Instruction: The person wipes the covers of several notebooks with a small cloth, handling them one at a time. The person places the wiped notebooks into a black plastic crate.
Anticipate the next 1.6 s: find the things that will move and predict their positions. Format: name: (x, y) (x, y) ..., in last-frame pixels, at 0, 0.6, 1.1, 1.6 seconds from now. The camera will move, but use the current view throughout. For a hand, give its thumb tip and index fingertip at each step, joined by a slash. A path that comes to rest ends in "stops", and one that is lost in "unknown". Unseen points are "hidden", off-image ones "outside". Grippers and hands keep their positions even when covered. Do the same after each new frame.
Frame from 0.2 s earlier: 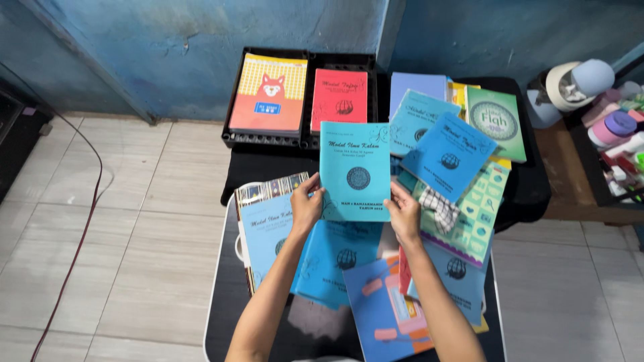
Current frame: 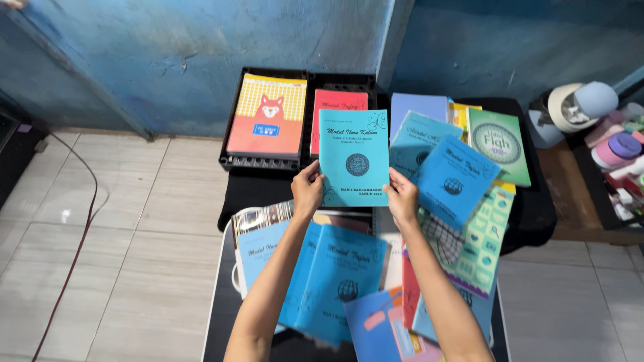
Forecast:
turquoise Modul Ilmu Kalam booklet: (354, 158) (344, 120) stops
left hand: (321, 175)/(315, 161) (316, 131)/(316, 118) (318, 133)/(315, 122) (323, 157)/(313, 126)
right hand: (385, 186)/(389, 170) (372, 141)/(372, 127) (370, 143)/(372, 131) (359, 157)/(368, 131)

